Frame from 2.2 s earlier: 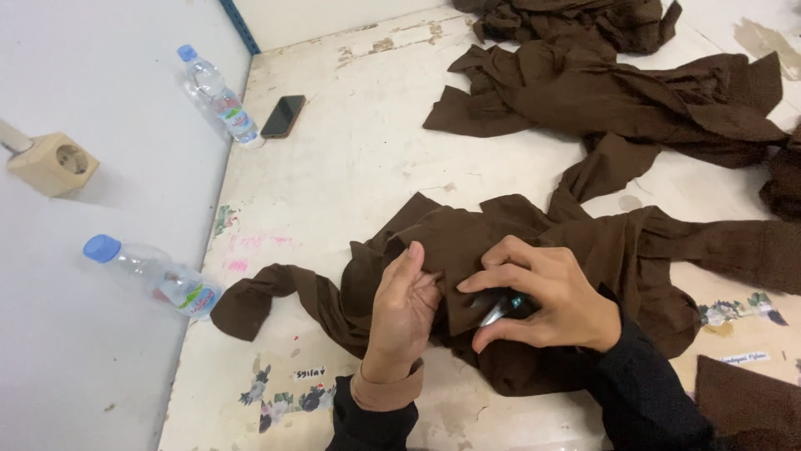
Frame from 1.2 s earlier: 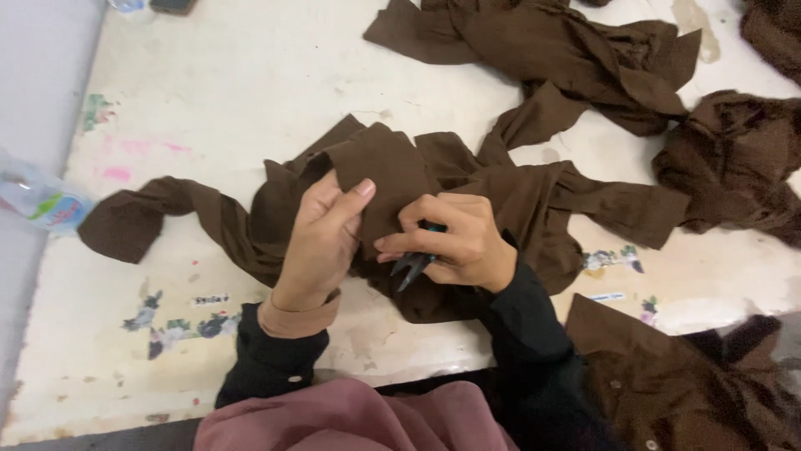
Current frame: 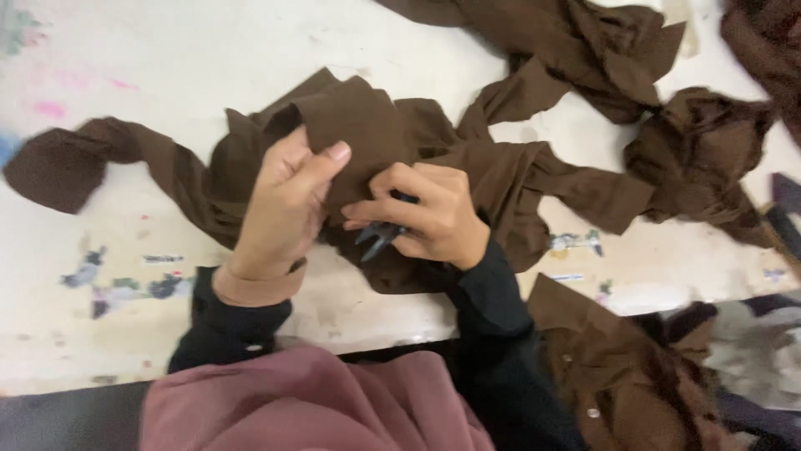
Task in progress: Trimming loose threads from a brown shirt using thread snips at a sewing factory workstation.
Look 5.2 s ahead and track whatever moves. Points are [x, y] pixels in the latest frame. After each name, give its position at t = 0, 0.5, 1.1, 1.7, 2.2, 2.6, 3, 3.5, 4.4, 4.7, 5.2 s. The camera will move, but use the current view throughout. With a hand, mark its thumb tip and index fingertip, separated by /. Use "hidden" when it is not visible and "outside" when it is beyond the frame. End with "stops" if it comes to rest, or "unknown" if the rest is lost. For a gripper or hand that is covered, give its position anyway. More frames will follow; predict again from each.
brown shirt: [382, 169] [368, 160] [381, 168] [391, 169] [398, 187] [392, 188] [386, 189] [387, 179] [383, 188] [398, 195] [399, 194]
thread snips: [383, 231] [389, 233] [415, 229] [381, 239] [395, 272] [407, 272] [407, 254] [386, 242] [406, 224] [460, 180] [475, 170]
left hand: [344, 144]/[360, 117] [344, 152]/[343, 125] [324, 146]/[308, 141] [326, 148]/[328, 120] [335, 153]/[306, 165] [326, 160]/[326, 131] [314, 151]/[312, 111] [349, 162]/[330, 83] [343, 156]/[354, 108] [386, 179]/[369, 121] [372, 170]/[381, 170]
right hand: [368, 228]/[351, 222] [390, 227]/[350, 224] [375, 211]/[378, 197] [375, 232]/[347, 203] [376, 249]/[361, 225] [370, 243]/[371, 235] [364, 225]/[373, 213] [380, 215]/[347, 205] [390, 173]/[373, 171] [408, 168]/[417, 163] [456, 178]/[437, 143]

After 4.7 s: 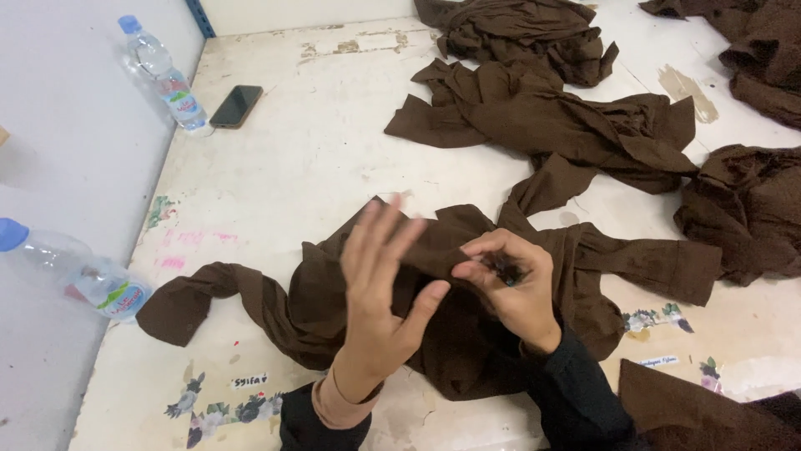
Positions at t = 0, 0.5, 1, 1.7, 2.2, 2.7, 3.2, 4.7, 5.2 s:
thread snips: [503, 267] [513, 258] [485, 269] [502, 265] [523, 276] [500, 274] [498, 253] [460, 267] [480, 264]
left hand: [438, 276]/[418, 232] [425, 270]/[433, 269] [426, 272]/[427, 285] [419, 266]/[421, 284] [431, 275]/[430, 280] [451, 290]/[462, 288] [434, 284]/[458, 274] [427, 272]/[439, 240] [418, 270]/[402, 211]
right hand: [455, 264]/[463, 258] [497, 267]/[476, 240] [467, 281]/[460, 259] [466, 284]/[482, 246] [497, 259]/[491, 279] [483, 250]/[474, 275] [476, 246]/[467, 240] [439, 263]/[437, 263] [441, 270]/[445, 267]

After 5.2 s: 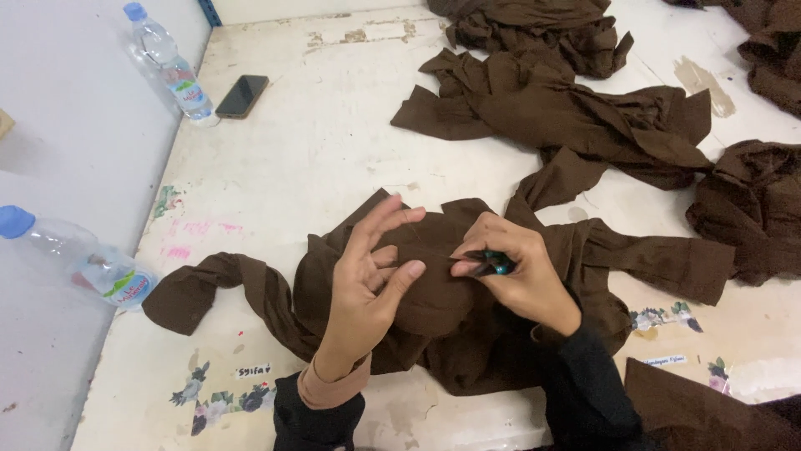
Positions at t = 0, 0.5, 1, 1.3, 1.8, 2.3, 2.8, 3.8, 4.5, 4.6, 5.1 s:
brown shirt: [451, 282] [460, 296] [462, 296] [451, 301] [449, 297] [449, 297] [433, 274] [420, 268] [423, 269] [428, 268] [430, 269]
thread snips: [486, 261] [479, 276] [499, 258] [474, 268] [484, 304] [489, 313] [467, 286] [484, 286] [484, 287] [483, 287] [491, 286]
left hand: [422, 266]/[406, 206] [424, 261]/[413, 277] [414, 255]/[414, 268] [364, 234]/[373, 240] [372, 302]/[353, 294] [374, 331]/[353, 308] [345, 316]/[333, 299] [319, 301]/[321, 303] [320, 303]/[322, 306] [320, 304]/[322, 306] [343, 298]/[328, 306]
right hand: [446, 266]/[450, 263] [439, 262]/[442, 249] [464, 263]/[444, 231] [439, 298]/[427, 269] [467, 322]/[479, 316] [465, 343]/[466, 312] [460, 291]/[466, 279] [481, 272]/[483, 279] [484, 276]/[481, 281] [485, 276]/[482, 280] [492, 276]/[492, 280]

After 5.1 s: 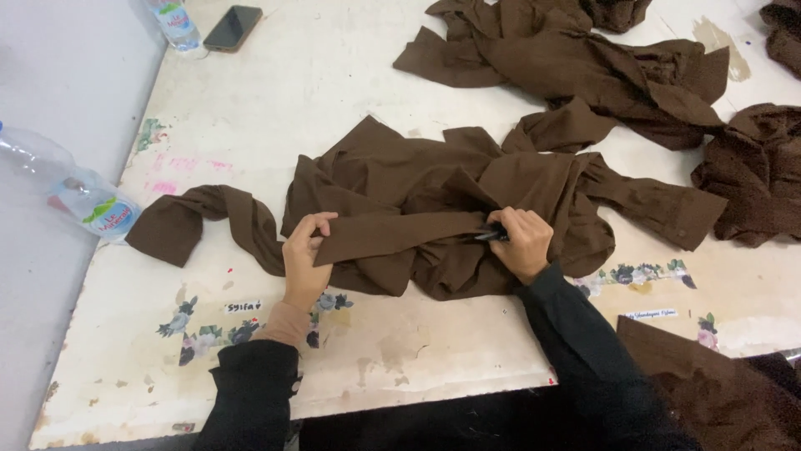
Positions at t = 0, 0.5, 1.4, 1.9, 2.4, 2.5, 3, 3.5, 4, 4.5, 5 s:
brown shirt: [432, 210] [444, 207] [412, 199] [403, 231] [399, 226] [399, 230] [404, 230] [401, 232] [407, 236] stops
thread snips: [492, 233] [518, 246] [501, 202] [527, 331] [471, 264] [474, 270] [479, 265] [470, 313] [477, 307] [521, 310] [463, 361]
left hand: [341, 234]/[326, 241] [330, 259]/[332, 260] [320, 216]/[297, 181] [278, 342]/[313, 321] [378, 319]/[368, 277] [367, 321]/[357, 279] [355, 285]/[354, 292] [452, 388]/[455, 395] [423, 349]/[430, 331] [418, 357]/[416, 334] [422, 352]/[430, 332]
right hand: [494, 223]/[494, 226] [529, 243]/[505, 210] [528, 195]/[516, 192] [540, 338]/[508, 314] [467, 265]/[457, 251] [469, 265]/[460, 253] [470, 262]/[461, 253] [461, 310]/[449, 306] [443, 328]/[449, 326] [484, 313]/[485, 333] [428, 339]/[429, 321]

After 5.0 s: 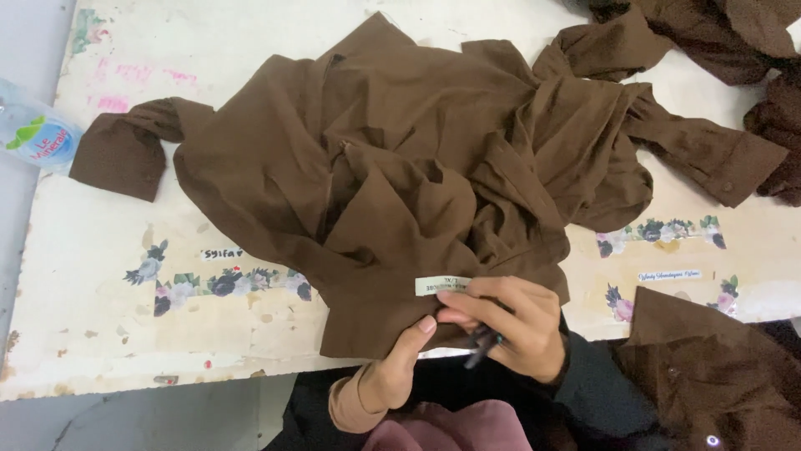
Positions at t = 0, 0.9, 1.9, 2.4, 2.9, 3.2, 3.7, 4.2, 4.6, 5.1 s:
thread snips: [484, 343] [477, 299] [452, 297] [477, 292] [558, 329] [494, 319] [484, 287] [491, 294] [558, 297] [490, 287]
left hand: [430, 321]/[440, 297] [436, 333]/[440, 314] [432, 335]/[445, 321] [431, 334]/[450, 326] [368, 319]/[378, 276] [382, 319]/[398, 277] [369, 326]/[373, 282] [366, 324]/[371, 283] [335, 307]/[340, 263] [420, 309]/[413, 284]
right hand: [442, 314]/[444, 294] [448, 306]/[454, 291] [440, 305]/[439, 296] [442, 314]/[447, 301] [510, 316]/[512, 328] [448, 309]/[448, 300] [463, 303]/[471, 282] [465, 302]/[471, 296] [519, 305]/[515, 292] [462, 265]/[452, 261]

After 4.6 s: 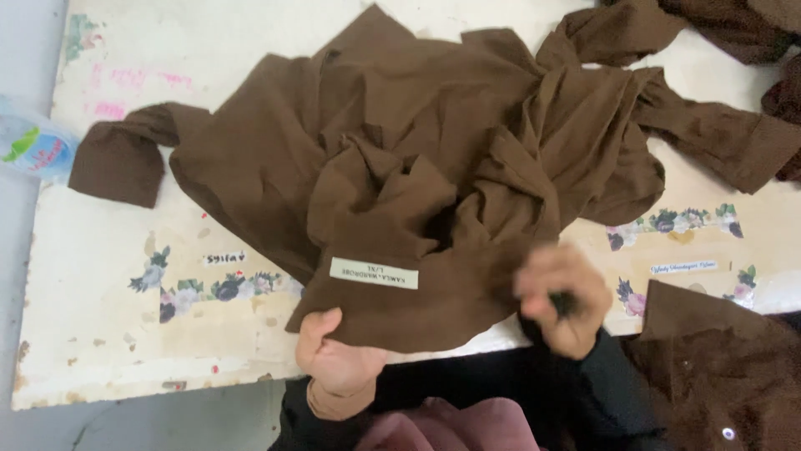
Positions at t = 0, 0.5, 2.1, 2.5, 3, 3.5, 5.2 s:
brown shirt: [419, 175] [423, 178] [407, 178] [421, 192] [477, 220] [401, 191] [342, 148]
thread snips: [563, 302] [493, 291] [593, 304] [566, 275] [631, 208] [754, 144] hidden
left hand: [335, 316]/[339, 271] [422, 314]/[416, 287] [422, 321]/[400, 284] [359, 322]/[361, 313] [467, 179]/[462, 189] outside [214, 229]/[236, 251]
right hand: [523, 311]/[519, 296] [464, 269]/[453, 265] [551, 268]/[546, 292] [551, 289]/[515, 264] [543, 222]/[542, 217] [665, 182]/[675, 120] unknown

